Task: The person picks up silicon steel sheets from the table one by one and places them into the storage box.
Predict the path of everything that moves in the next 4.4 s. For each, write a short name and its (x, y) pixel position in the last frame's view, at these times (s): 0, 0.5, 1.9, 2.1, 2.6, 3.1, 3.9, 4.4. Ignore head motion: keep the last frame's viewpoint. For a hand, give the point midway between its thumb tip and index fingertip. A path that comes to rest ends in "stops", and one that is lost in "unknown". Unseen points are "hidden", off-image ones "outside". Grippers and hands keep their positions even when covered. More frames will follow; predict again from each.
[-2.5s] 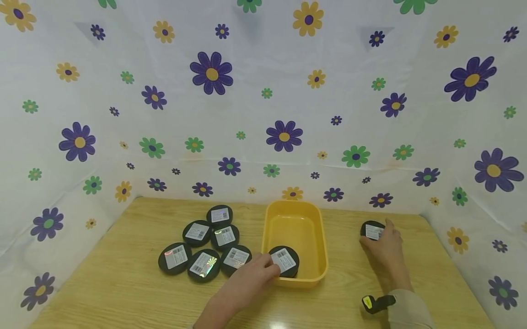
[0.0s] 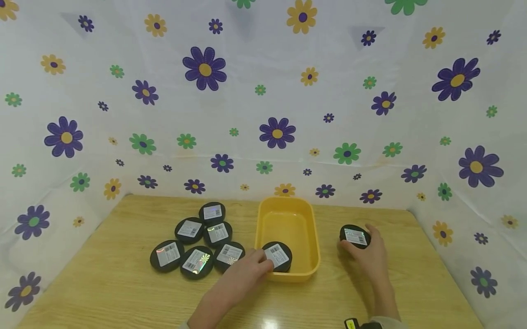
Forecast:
black round disc with white label: (355, 237) (344, 231) (315, 239) (312, 242) (302, 247) (292, 253) (286, 255) (285, 255)
right hand: (342, 228) (331, 223) (303, 230) (300, 231) (288, 239) (279, 244) (274, 248) (273, 247)

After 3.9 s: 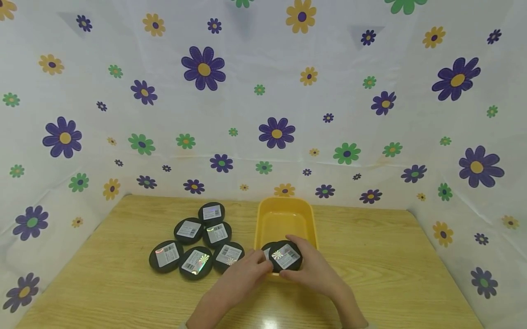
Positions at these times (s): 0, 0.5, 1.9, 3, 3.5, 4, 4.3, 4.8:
black round disc with white label: (286, 256) (284, 256) (281, 256) (278, 254) stops

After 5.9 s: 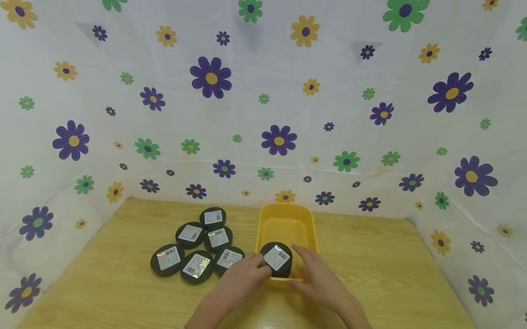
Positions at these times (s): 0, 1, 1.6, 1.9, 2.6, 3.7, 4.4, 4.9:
left hand: (259, 270) (260, 271) (259, 271) (259, 270) (254, 267) (220, 250) (208, 249) (200, 246)
right hand: (281, 257) (293, 273) stops

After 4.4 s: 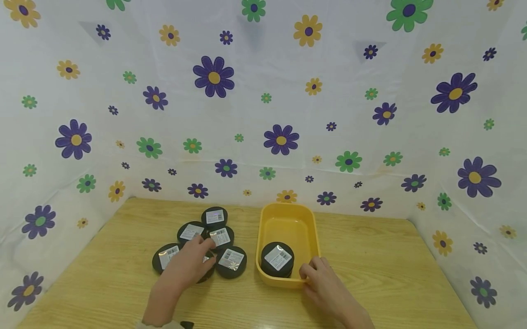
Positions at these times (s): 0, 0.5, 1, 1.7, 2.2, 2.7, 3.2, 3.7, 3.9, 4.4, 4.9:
black round disc with white label: (202, 267) (202, 267) (199, 265) (200, 264) (200, 259) (214, 242) (236, 230) (253, 219) (260, 214) (271, 215) (278, 225)
left hand: (210, 249) (202, 246) (203, 252) (204, 256) (204, 249) (216, 232) (236, 224) (251, 213) (257, 210) (268, 212) (275, 222)

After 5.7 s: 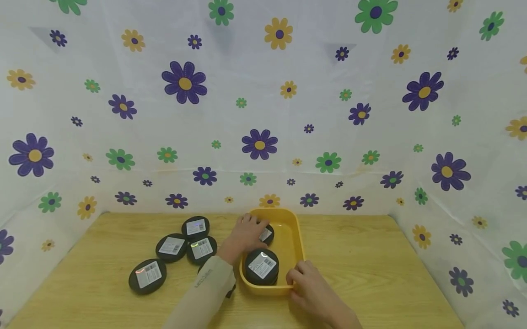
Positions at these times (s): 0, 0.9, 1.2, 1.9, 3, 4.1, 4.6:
left hand: (260, 230) (258, 229) (258, 228) (249, 220) (213, 236) (211, 250) (217, 255)

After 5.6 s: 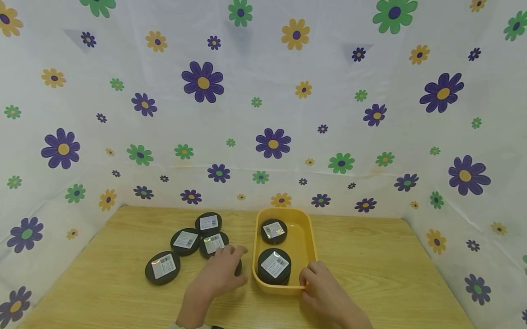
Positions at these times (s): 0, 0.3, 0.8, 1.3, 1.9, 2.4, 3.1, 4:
left hand: (240, 259) (243, 264) (244, 270) (237, 268) (231, 262) stops

